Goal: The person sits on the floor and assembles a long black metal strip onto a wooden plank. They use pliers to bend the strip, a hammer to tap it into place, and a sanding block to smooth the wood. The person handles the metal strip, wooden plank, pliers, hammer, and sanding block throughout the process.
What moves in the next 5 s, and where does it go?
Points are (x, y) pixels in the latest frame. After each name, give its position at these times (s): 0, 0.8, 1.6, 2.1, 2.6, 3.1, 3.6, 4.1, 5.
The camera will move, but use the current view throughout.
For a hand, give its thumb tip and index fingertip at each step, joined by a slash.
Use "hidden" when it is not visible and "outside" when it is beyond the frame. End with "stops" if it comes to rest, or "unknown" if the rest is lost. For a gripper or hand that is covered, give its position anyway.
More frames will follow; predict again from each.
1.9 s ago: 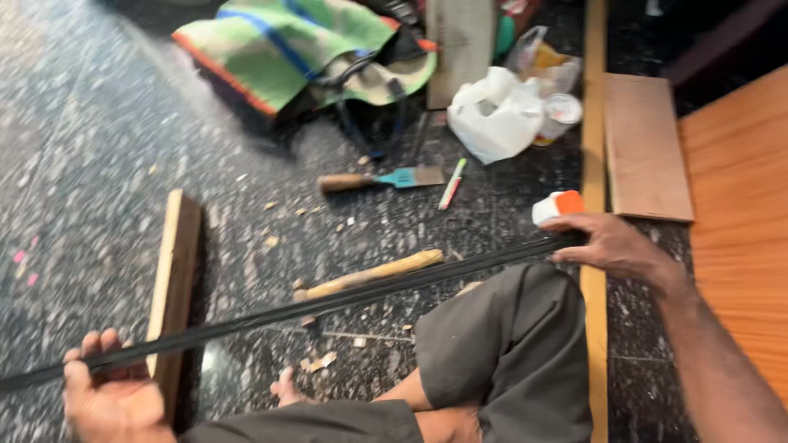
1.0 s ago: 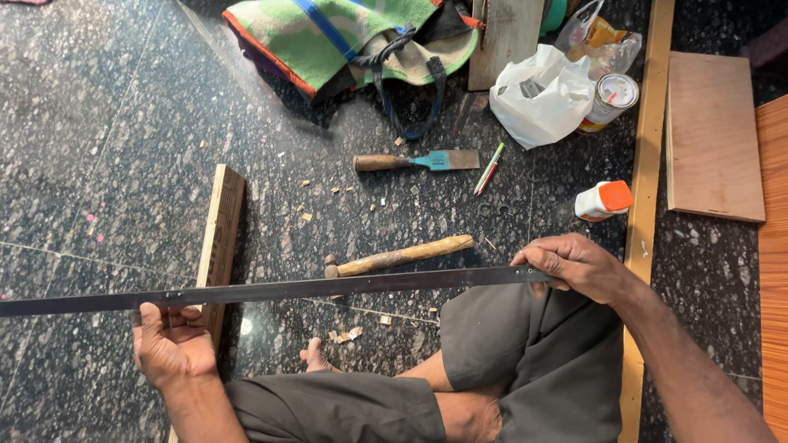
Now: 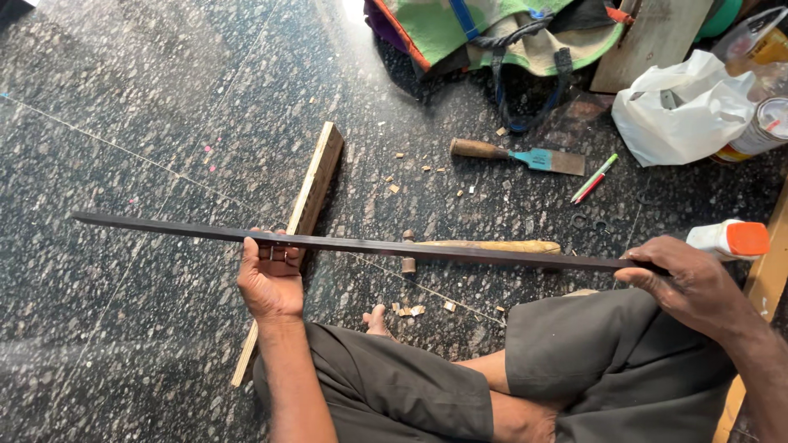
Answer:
long black metal strip: (363, 246) (431, 235) (468, 232) (482, 245) (508, 253) (463, 225) stops
green tote bag with blue straps: (492, 31) (492, 31) (492, 31) (492, 31) (492, 31) outside outside outside (449, 1)
left hand: (245, 240)/(256, 233) (279, 229)/(296, 213) (282, 229)/(307, 234) (285, 210)/(299, 218) (328, 205)/(333, 208) (402, 122)/(401, 115) outside outside outside
right hand: (619, 281)/(625, 260) (676, 241)/(665, 213) unknown

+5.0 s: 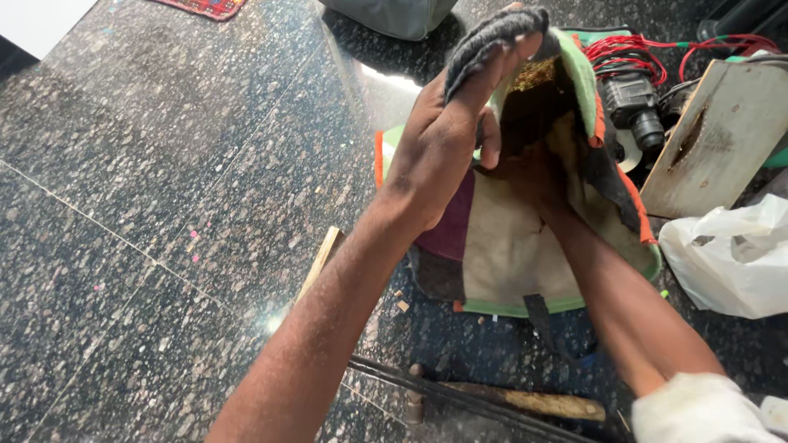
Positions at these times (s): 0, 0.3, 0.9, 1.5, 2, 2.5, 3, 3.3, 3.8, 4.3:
long black metal strip: (492, 412) (492, 412) (492, 412) (492, 412) (492, 412) (492, 412) (453, 412) (480, 441) (487, 437) (482, 417)
green tote bag with blue straps: (517, 172) (521, 183) (497, 180) stops
orange-handled pincer pliers: hidden (584, 244) outside outside outside (542, 437) (509, 438) outside outside outside
left hand: (486, 57)/(520, 35) (575, 237)/(530, 136) outside outside outside (327, 347)/(337, 348) (340, 400)/(344, 391) (343, 431)/(347, 414) (356, 430)/(355, 419) (337, 401)/(356, 397)
right hand: (484, 157)/(511, 140) (616, 286)/(618, 269) outside outside outside/(543, 408) outside/(580, 428) outside outside outside outside

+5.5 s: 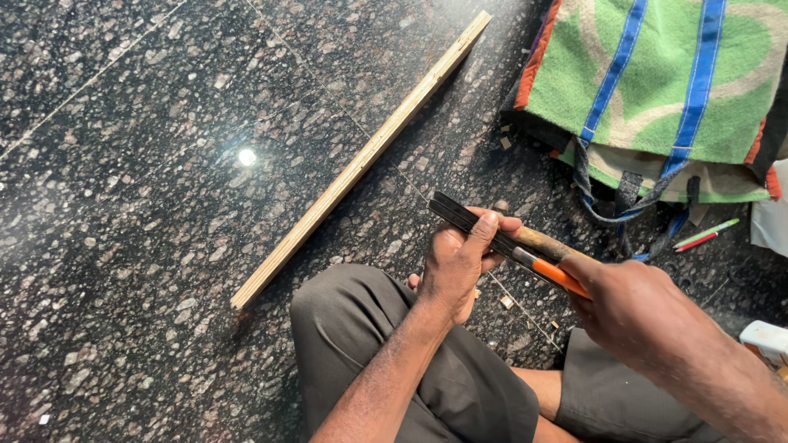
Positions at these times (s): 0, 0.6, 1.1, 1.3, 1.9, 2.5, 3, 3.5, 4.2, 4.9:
long black metal strip: (517, 252) (553, 275) (570, 276) (573, 278) (583, 290) (579, 283) (533, 246) stops
green tote bag with blue straps: (659, 84) (659, 84) (659, 84) (659, 84) (681, 70) (701, 37) (704, 28) (668, 36) (709, 47) (647, 85)
orange-handled pincer pliers: (569, 281) (607, 266) (497, 319) (495, 317) (483, 319) stops
black and orange screwdriver: hidden hidden hidden hidden hidden hidden hidden hidden (657, 214) (594, 321)
left hand: (489, 215)/(502, 219) (482, 216)/(496, 223) (448, 186)/(464, 194) (442, 182)/(457, 194) (383, 175)/(397, 178) (394, 185)/(398, 187) (374, 205)/(367, 212) (376, 206)/(361, 209) (417, 192)/(406, 184) (408, 203)/(410, 208)
right hand: (574, 301)/(565, 266) (582, 295)/(581, 279) (479, 314)/(485, 288) (486, 330)/(492, 299) (628, 205)/(639, 207) (700, 68)/(693, 46) outside outside (673, 132)/(663, 136) (583, 268)/(565, 241)

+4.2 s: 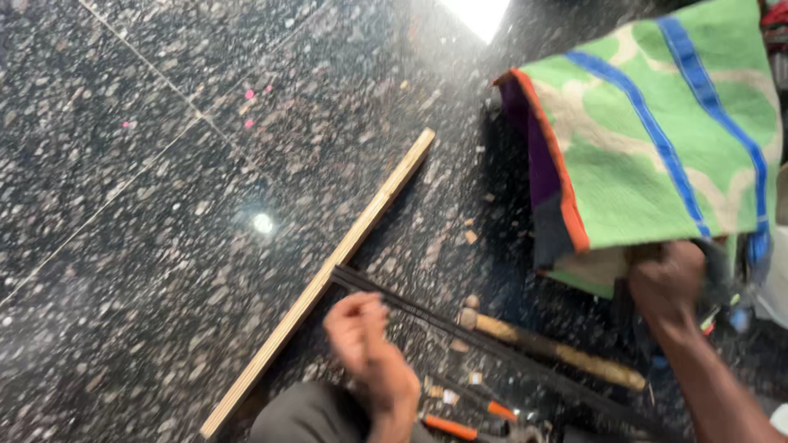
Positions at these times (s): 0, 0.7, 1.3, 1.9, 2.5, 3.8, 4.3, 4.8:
long black metal strip: (517, 361) (517, 361) (450, 416) (484, 442) outside outside (468, 432) outside
green tote bag with blue straps: (646, 148) (584, 219) stops
black and orange screwdriver: (640, 302) outside outside outside outside (490, 385) outside outside
left hand: (379, 306)/(370, 297) (379, 309)/(383, 312) (326, 328)/(356, 350) (332, 359)/(361, 386) (341, 358)/(364, 383) (357, 360)/(364, 385) (340, 361)/(357, 378) (335, 366)/(350, 392)
right hand: (639, 218)/(632, 218) (562, 376)/(543, 341) (442, 424)/(428, 380) (428, 442)/(421, 396) (430, 432)/(434, 418) (412, 405)/(422, 394) (493, 434)/(493, 406) (446, 439)/(449, 419)

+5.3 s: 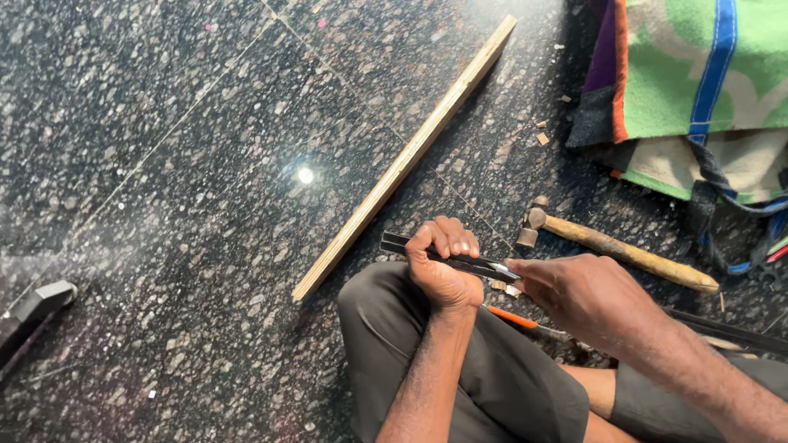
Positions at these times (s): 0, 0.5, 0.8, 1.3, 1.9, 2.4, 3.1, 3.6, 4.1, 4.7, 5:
long black metal strip: (566, 289) (534, 279) (578, 296) (576, 292) (609, 283) (608, 280) (533, 263) (552, 269) (579, 277) (561, 273) (553, 269)
orange-handled pincer pliers: (527, 324) (527, 324) (527, 324) (527, 324) (527, 324) (583, 335) hidden (627, 287) (741, 340) (663, 304) (627, 290)
black and orange screwdriver: (579, 293) (541, 280) (544, 295) (599, 212) (661, 220) stops
left hand: (427, 227)/(438, 255) (430, 228)/(437, 256) (427, 233)/(434, 258) (430, 225)/(438, 248) (416, 199)/(441, 220) (417, 190)/(450, 206) (424, 208)/(460, 227) (355, 205)/(404, 174) (373, 211)/(411, 183) (374, 201)/(417, 211) (391, 193)/(420, 209)
right hand: (517, 291)/(508, 265) (504, 281)/(519, 288) (513, 296)/(522, 299) (585, 226)/(589, 220) (622, 317)/(614, 297) (606, 360)/(604, 340) (670, 256)/(684, 209) (760, 294)/(761, 231) (731, 340)/(705, 287) (571, 316)/(553, 252) (557, 294)/(535, 232)

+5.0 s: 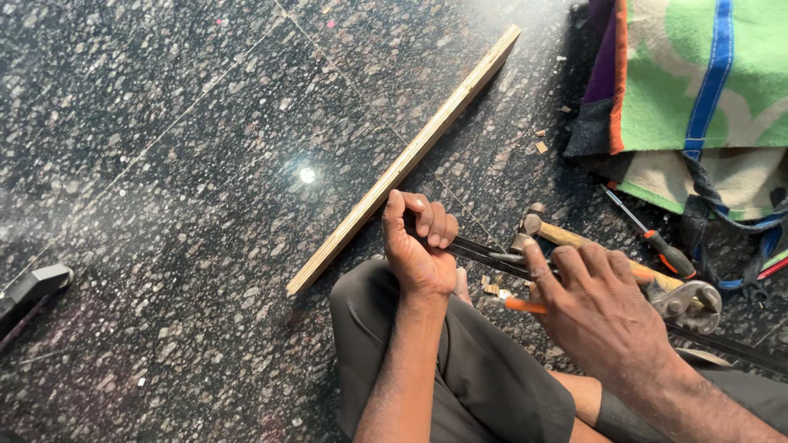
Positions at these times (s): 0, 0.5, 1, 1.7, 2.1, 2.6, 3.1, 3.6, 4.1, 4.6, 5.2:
long black metal strip: (542, 276) (595, 296) (570, 307) (575, 275) (614, 296) (614, 296) (614, 296) (614, 296) (614, 290) (649, 298) (642, 276)
narrow printed wooden plank: (406, 161) (406, 161) (382, 146) (339, 144) (328, 143) stops
orange-handled pincer pliers: (603, 293) (647, 326) (611, 320) (603, 294) (767, 327) outside (709, 322) (701, 438) (670, 372) (628, 331) (517, 244)
left hand: (388, 195)/(416, 211) (373, 180)/(404, 182) (340, 196)/(327, 184) (305, 259)/(299, 245) (315, 338)/(310, 323) (587, 397)/(586, 371) (403, 368)/(389, 349) (425, 280)/(414, 247) (481, 250)/(481, 237) (446, 236)/(452, 209) (490, 275)/(495, 251)
right hand: (546, 302)/(527, 240) (603, 317)/(611, 287) (563, 314)/(581, 297) (558, 287)/(572, 266) (700, 307)/(725, 256) (651, 397)/(677, 345) (657, 319)/(668, 275) (672, 438)/(695, 403) (620, 371)/(638, 328) (563, 316)/(584, 293) (543, 227)/(513, 260)

